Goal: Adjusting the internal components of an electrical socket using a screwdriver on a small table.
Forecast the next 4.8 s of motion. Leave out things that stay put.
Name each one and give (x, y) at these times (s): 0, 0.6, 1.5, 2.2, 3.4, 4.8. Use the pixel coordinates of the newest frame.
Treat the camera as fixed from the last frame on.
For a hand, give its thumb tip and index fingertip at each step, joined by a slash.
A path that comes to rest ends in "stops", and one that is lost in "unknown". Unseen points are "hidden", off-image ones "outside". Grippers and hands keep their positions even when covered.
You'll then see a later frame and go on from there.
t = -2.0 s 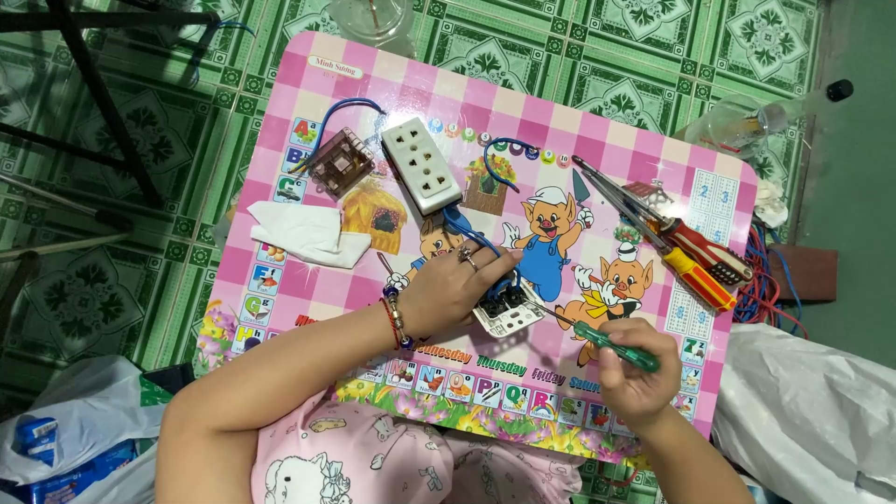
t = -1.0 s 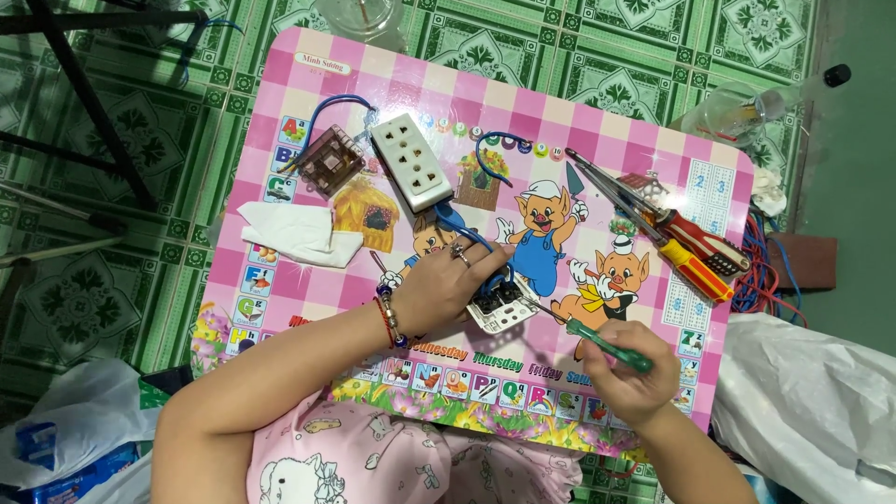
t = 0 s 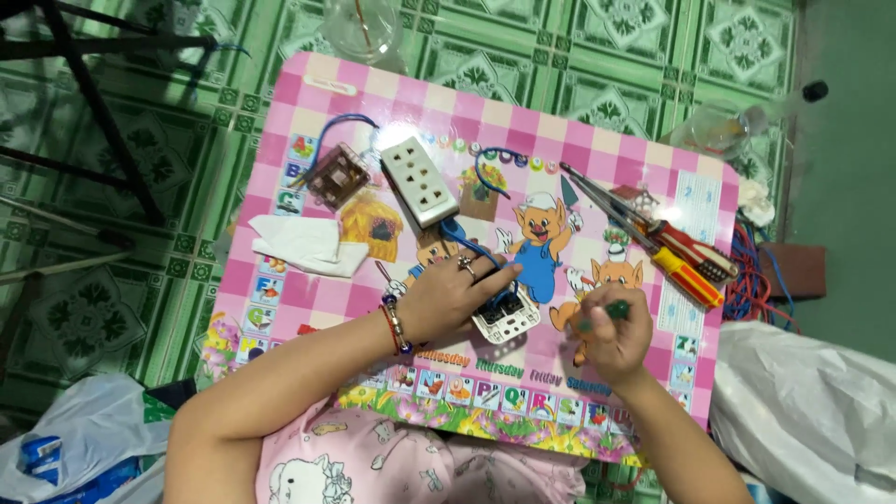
green-handled screwdriver: (602, 316) (517, 214) (499, 195) (613, 202) (662, 321) (529, 307)
open white socket with blue wires: (505, 314) (503, 320) (511, 315) (507, 313) (502, 305) (495, 297)
left hand: (494, 293)/(517, 267) (489, 305)/(513, 271) (504, 312)/(522, 264) (498, 322)/(510, 268) (492, 312)/(507, 254) (489, 306)/(492, 243)
right hand: (602, 304)/(598, 305) (511, 231)/(509, 208) (502, 209)/(494, 196) (605, 219)/(602, 202) (652, 321)/(658, 306) (515, 311)/(544, 317)

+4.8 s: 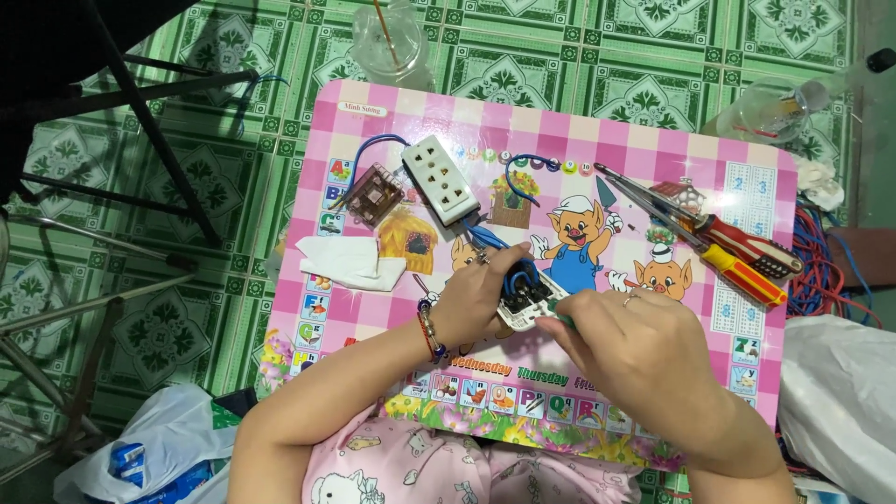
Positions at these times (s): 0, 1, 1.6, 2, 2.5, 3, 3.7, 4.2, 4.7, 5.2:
green-handled screwdriver: (559, 308) (568, 300) (574, 299) (578, 298) (570, 302) (569, 298) (576, 306) (576, 289) stops
left hand: (526, 308)/(524, 244) (519, 301)/(520, 239) (520, 297)/(516, 236) (521, 298)/(517, 236) (519, 296)/(515, 235) (513, 296)/(516, 235) (517, 296)/(516, 235) stops
right hand: (544, 313)/(574, 318) (571, 298)/(576, 289) (578, 299)/(592, 291) (571, 286)/(587, 288) (564, 294)/(576, 290) (551, 295)/(578, 287) (566, 322)/(578, 299) (574, 292)/(569, 279) (574, 299)/(568, 289) (563, 292)/(584, 290)

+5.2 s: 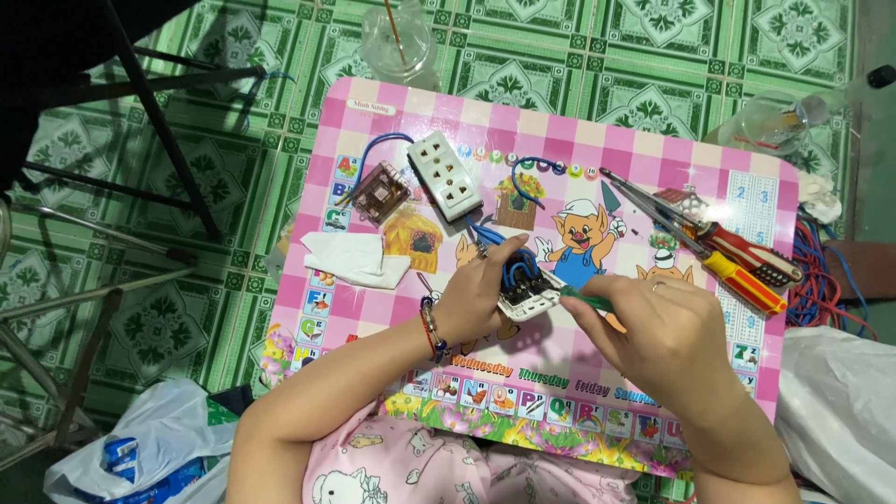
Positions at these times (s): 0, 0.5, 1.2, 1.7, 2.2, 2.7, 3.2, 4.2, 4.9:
green-handled screwdriver: (578, 295) (573, 293) (600, 288) hidden hidden hidden hidden hidden hidden
left hand: (524, 299)/(522, 236) (525, 296)/(525, 232) (529, 299)/(527, 236) (530, 303)/(528, 240) (523, 314)/(543, 248) stops
right hand: (570, 293)/(592, 292) (572, 297)/(569, 282) (597, 285)/(603, 285) (553, 286)/(549, 278) (551, 297)/(566, 300) (555, 299)/(552, 302) (566, 311)/(553, 297) (548, 290)/(558, 293) (548, 303)/(555, 306)

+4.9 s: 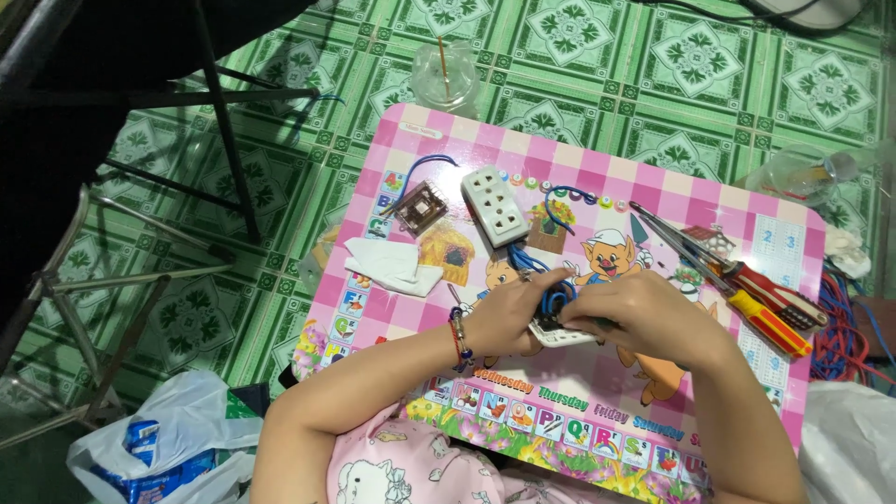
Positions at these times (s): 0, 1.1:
right hand: (570, 323)/(577, 326) outside

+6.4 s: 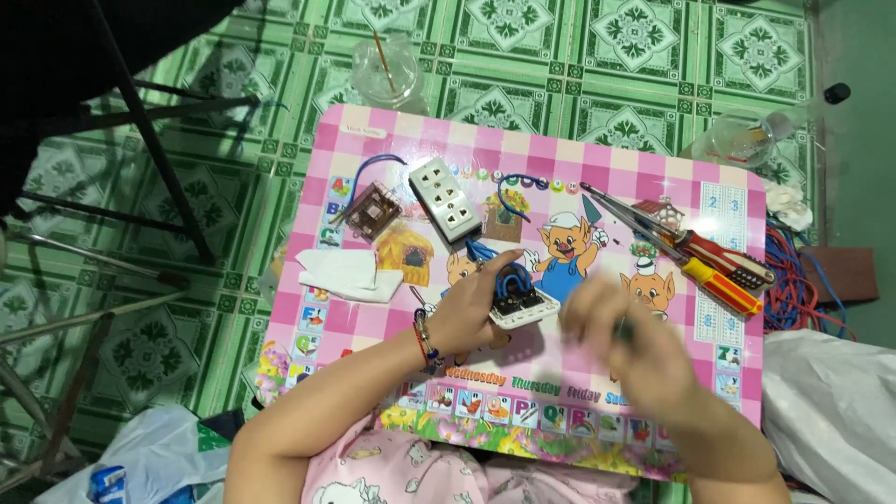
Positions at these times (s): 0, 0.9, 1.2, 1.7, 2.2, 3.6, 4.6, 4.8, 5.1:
green-handled screwdriver: (622, 329) (552, 302) (555, 299) (555, 303) (541, 299) (557, 308) (553, 309) (551, 308) (543, 317)
right hand: (597, 359)/(597, 357) (532, 303)/(564, 287) (537, 295)/(571, 286) (527, 294)/(564, 292) (524, 304)/(552, 276) (549, 303)/(566, 292) (549, 301)/(564, 296) (546, 300)/(562, 297) (524, 317)/(542, 306)

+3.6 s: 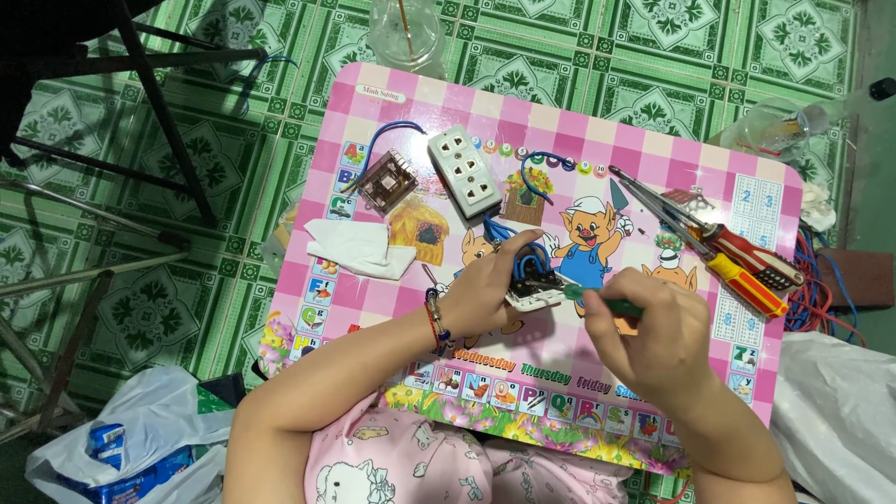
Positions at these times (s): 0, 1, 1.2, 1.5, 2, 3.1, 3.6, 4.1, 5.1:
green-handled screwdriver: (591, 300) (585, 300) (584, 299) (576, 308) (580, 304) (567, 294) (563, 297) (565, 302) (595, 305)
left hand: (543, 301)/(537, 230) (542, 301)/(537, 229) (543, 300)/(537, 229) (545, 300)/(536, 227) (543, 301)/(537, 230) (541, 297)/(537, 228) (540, 298)/(538, 229) (523, 303)/(533, 232) (527, 303)/(532, 231)
right hand: (582, 294)/(603, 283) (581, 291)/(599, 287) (578, 290)/(598, 289) (555, 307)/(576, 297) (563, 295)/(592, 287) (571, 295)/(579, 294) (561, 301)/(570, 291) (585, 303)/(585, 300) (594, 299)/(613, 301)

